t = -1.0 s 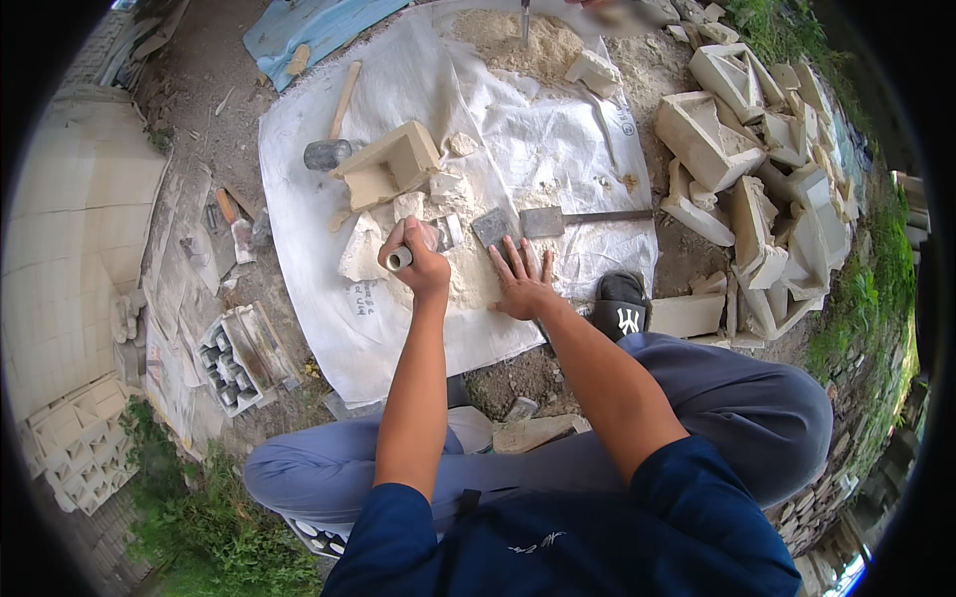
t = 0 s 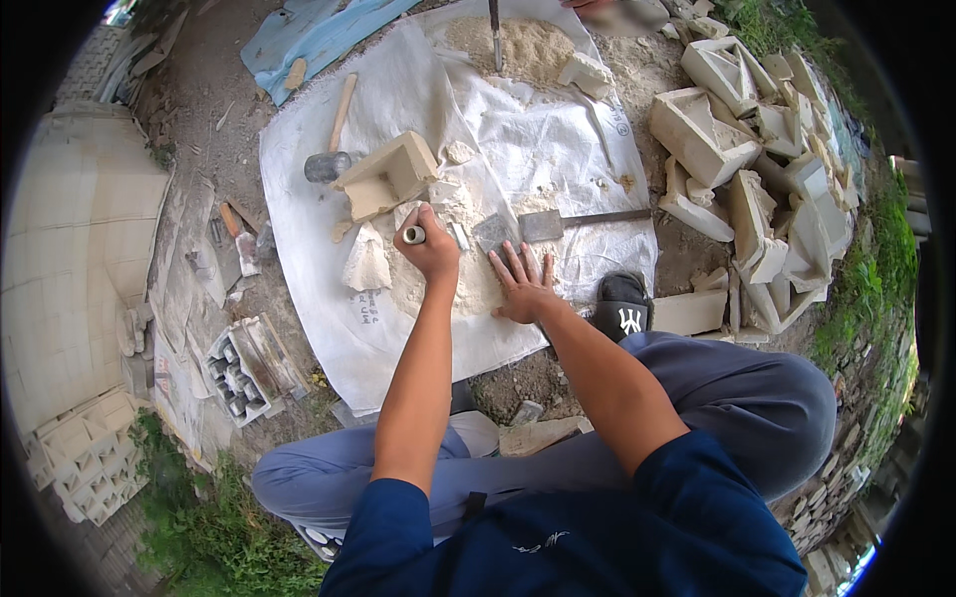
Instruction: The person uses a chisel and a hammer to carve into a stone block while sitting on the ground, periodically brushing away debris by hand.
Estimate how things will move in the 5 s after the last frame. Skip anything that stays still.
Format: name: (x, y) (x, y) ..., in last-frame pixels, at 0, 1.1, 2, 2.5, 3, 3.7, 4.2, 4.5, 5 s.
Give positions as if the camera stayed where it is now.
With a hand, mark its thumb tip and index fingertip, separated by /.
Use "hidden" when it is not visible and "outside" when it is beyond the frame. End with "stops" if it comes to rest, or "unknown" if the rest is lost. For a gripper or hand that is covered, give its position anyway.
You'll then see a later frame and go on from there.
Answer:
metal hammer with pipe handle: (423, 233) (441, 255) (441, 269) (440, 268) (442, 260) (469, 282) (422, 298) (434, 304) (402, 302)
left hand: (416, 206)/(432, 231) (429, 231)/(439, 260) (424, 240)/(441, 263) (411, 245)/(431, 264) (421, 228)/(441, 250) (470, 255)/(469, 278) (404, 280)/(417, 305) (419, 283)/(429, 305) (382, 285)/(395, 303)

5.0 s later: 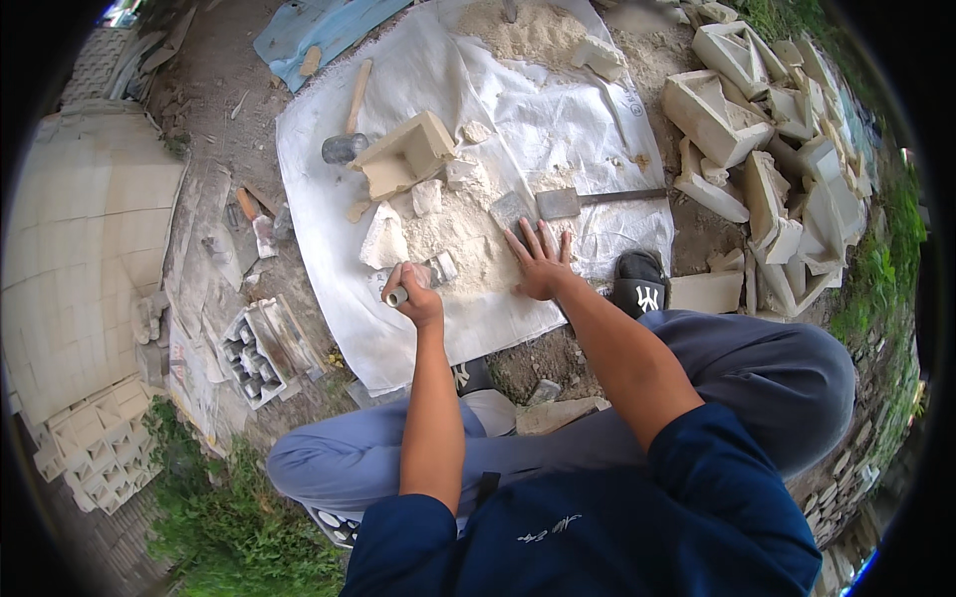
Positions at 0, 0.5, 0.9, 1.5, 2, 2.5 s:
metal hammer with pipe handle: (421, 279) (397, 262) (377, 254) (376, 239) (388, 243) (392, 239)
left hand: (402, 262)/(414, 281) (369, 242)/(380, 268) (346, 233)/(358, 252) (345, 216)/(360, 239) (350, 222)/(367, 232) (363, 215)/(377, 233)

